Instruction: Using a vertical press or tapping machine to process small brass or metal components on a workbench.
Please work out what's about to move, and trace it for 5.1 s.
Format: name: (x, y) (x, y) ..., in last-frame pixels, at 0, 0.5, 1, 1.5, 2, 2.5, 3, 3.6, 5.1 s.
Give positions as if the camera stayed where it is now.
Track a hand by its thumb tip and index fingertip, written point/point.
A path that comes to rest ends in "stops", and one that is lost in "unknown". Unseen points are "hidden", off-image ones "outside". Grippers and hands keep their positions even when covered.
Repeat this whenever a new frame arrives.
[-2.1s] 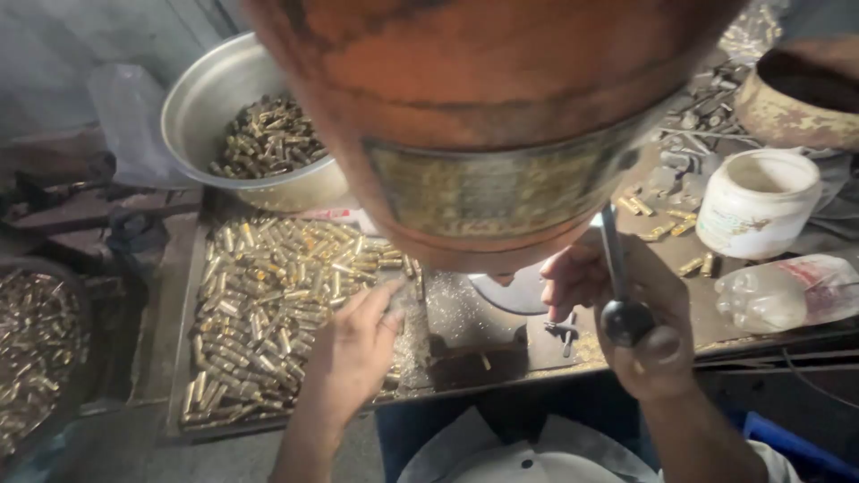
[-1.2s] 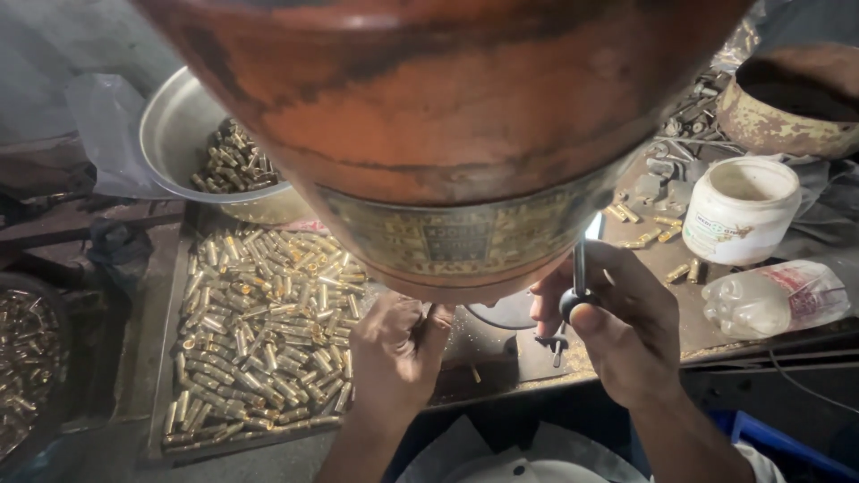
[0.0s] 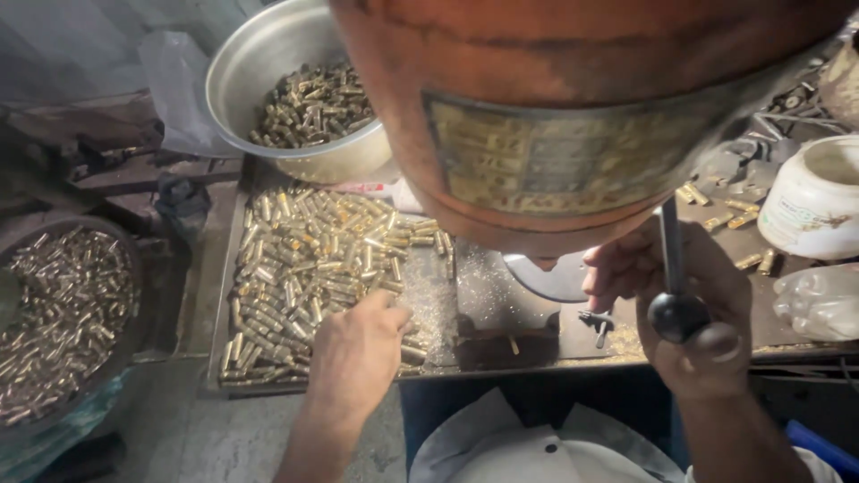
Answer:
press feed lever with black ball knob: (674, 282) (678, 281) (682, 282) (645, 255) (674, 282) (673, 285) (676, 287) stops
small brass cylinder: hidden (451, 279) (468, 280) (470, 283) (460, 279) hidden hidden hidden hidden
left hand: (402, 321)/(404, 320) (447, 284)/(452, 272) (504, 260)/(499, 251) (497, 268)/(488, 272) (498, 263)/(500, 245) (397, 294)/(396, 278) (405, 290)/(408, 290) (491, 267)/(482, 259) (406, 257)/(405, 245)
right hand: (713, 337)/(628, 241) (741, 345)/(626, 243) (730, 355)/(619, 241) (647, 284)/(630, 231) (688, 310)/(625, 242) (717, 343)/(628, 242) (723, 337)/(626, 239) (696, 316)/(621, 242) (715, 353)/(631, 240)

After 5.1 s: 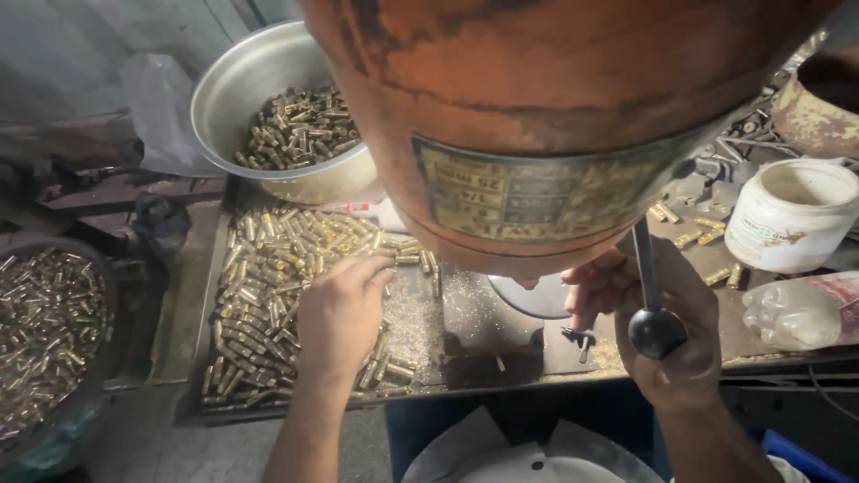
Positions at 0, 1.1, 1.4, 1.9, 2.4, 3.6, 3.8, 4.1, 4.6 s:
press feed lever with black ball knob: (651, 298) (655, 301) (628, 286) (617, 278) (648, 300) (648, 302) (634, 297) (617, 281) (641, 301)
small brass cylinder: hidden hidden hidden hidden hidden (443, 297) (446, 299) (447, 301) (419, 287)
left hand: (390, 272)/(389, 260) (479, 286)/(468, 286) (482, 285)/(477, 268) (471, 292)/(469, 282) (398, 260)/(403, 256) (474, 287)/(469, 280) (480, 285)/(473, 281) (478, 286)/(475, 276) (451, 292)/(448, 282)
right hand: (682, 359)/(605, 252) (661, 338)/(591, 248) (641, 320)/(598, 248) (620, 298)/(591, 259) (692, 344)/(604, 242) (702, 358)/(600, 244) (650, 337)/(603, 244) (619, 305)/(598, 252) (684, 350)/(599, 244)

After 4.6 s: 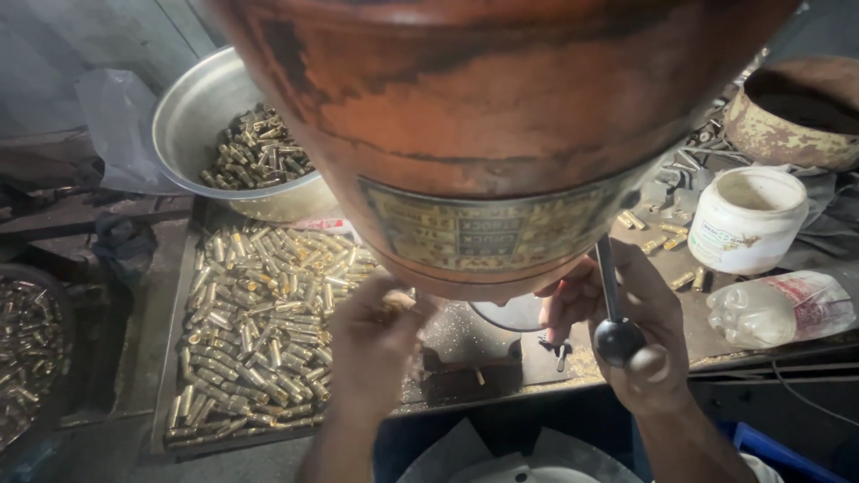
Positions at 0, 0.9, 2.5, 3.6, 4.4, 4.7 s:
press feed lever with black ball knob: (613, 309) (625, 315) (663, 273) (663, 273) (669, 337) (679, 337)
left hand: (432, 304)/(428, 294) (211, 91)/(229, 94) (418, 291)/(417, 260) (415, 319)/(399, 305) (422, 261)/(403, 258) (426, 266)/(403, 259)
right hand: (656, 356)/(573, 252) (662, 344)/(581, 273) unknown

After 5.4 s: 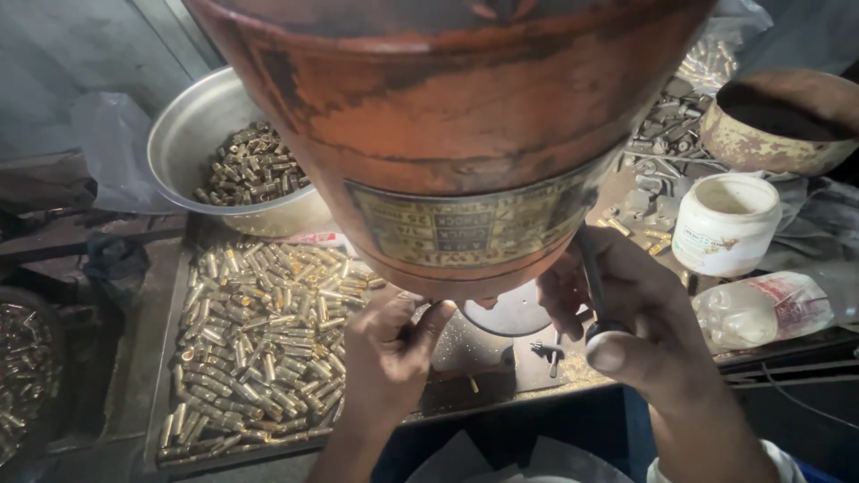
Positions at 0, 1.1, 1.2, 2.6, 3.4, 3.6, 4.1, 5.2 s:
press feed lever with black ball knob: (600, 311) (602, 310) (594, 312) (565, 295) (597, 312) (594, 313) (595, 315) (580, 310)
small brass cylinder: hidden hidden hidden hidden hidden hidden (391, 306) (408, 321)
left hand: (446, 306)/(445, 291) (373, 285)/(374, 289) (401, 295)/(399, 282) (444, 307)/(445, 289) (375, 285)/(376, 287) (397, 288)/(397, 276) (411, 304)/(406, 307) (445, 305)/(444, 288)
right hand: (606, 350)/(553, 248) (607, 315)/(542, 288) (662, 355)/(538, 288) (556, 331)/(534, 274) (664, 360)/(540, 268) (650, 351)/(536, 264) (620, 340)/(531, 275) (595, 346)/(533, 265)

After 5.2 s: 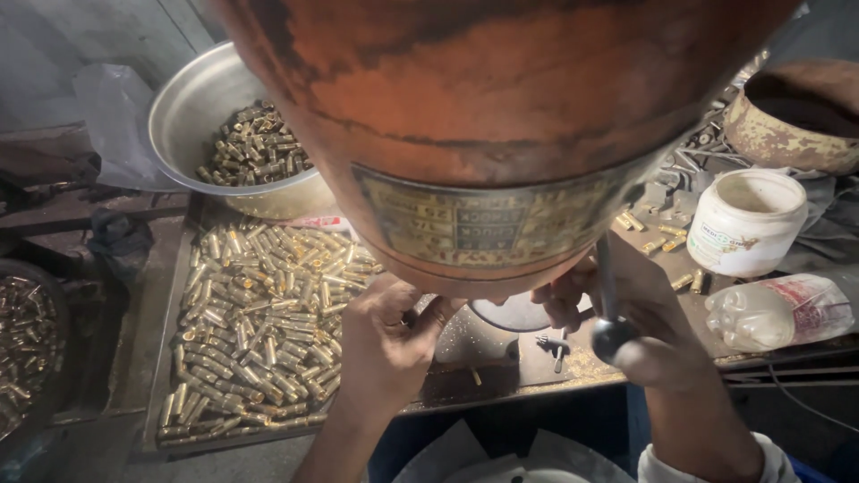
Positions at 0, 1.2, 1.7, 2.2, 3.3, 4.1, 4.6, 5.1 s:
press feed lever with black ball knob: (608, 306) (618, 307) (596, 293) (588, 278) (607, 305) (594, 295) (578, 279) (613, 308)
small brass cylinder: hidden (405, 296) (424, 307) (424, 308) hidden hidden hidden hidden
left hand: (457, 294)/(456, 278) (429, 295)/(441, 276) (457, 295)/(464, 278) (458, 299)/(462, 279) (392, 274)/(383, 260) (459, 295)/(458, 279) (459, 296)/(460, 279) (364, 248)/(365, 251)
right hand: (617, 345)/(551, 256) (669, 360)/(554, 262) (602, 338)/(550, 259) (587, 316)/(553, 252) (647, 363)/(556, 251) (596, 332)/(552, 251) (574, 303)/(558, 231) (657, 356)/(556, 245)

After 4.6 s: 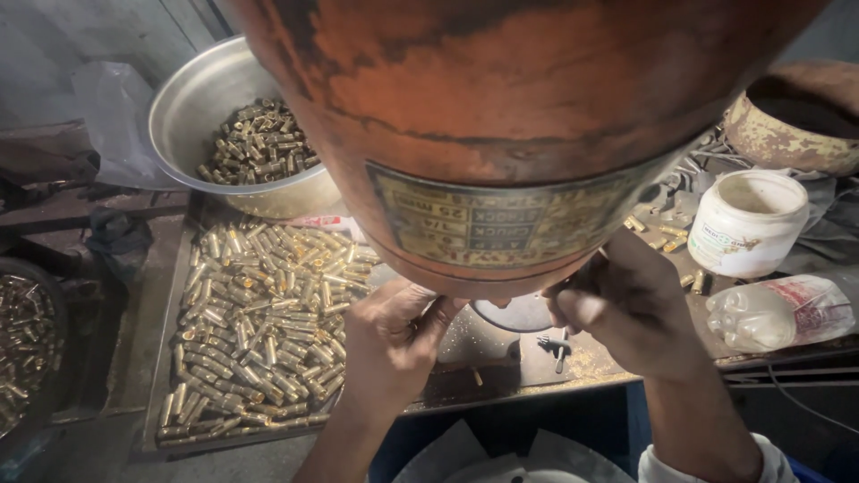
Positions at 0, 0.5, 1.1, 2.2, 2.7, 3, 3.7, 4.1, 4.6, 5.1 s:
press feed lever with black ball knob: (580, 279) (616, 308) (608, 305) (607, 304) (583, 279) (607, 307) (616, 308) (618, 310) (594, 296) (593, 294)
small brass cylinder: hidden hidden hidden (421, 306) (425, 307) (398, 316) hidden hidden hidden hidden
small brass cylinder: hidden hidden hidden hidden hidden hidden hidden (389, 294) (425, 307) (425, 308)
left hand: (460, 296)/(461, 278) (363, 247)/(363, 249) (378, 272)/(378, 263) (455, 291)/(448, 283) (458, 294)/(455, 283) (443, 300)/(442, 277) (379, 267)/(369, 258) (410, 290)/(415, 287) (453, 297)/(448, 283) (454, 296)/(442, 294)
right hand: (576, 303)/(560, 230) (662, 357)/(558, 244) (651, 357)/(560, 243) (646, 353)/(552, 258) (576, 304)/(554, 251) (654, 358)/(549, 259) (670, 362)/(551, 251) (669, 349)/(553, 255) (607, 336)/(554, 246) (591, 315)/(557, 244)

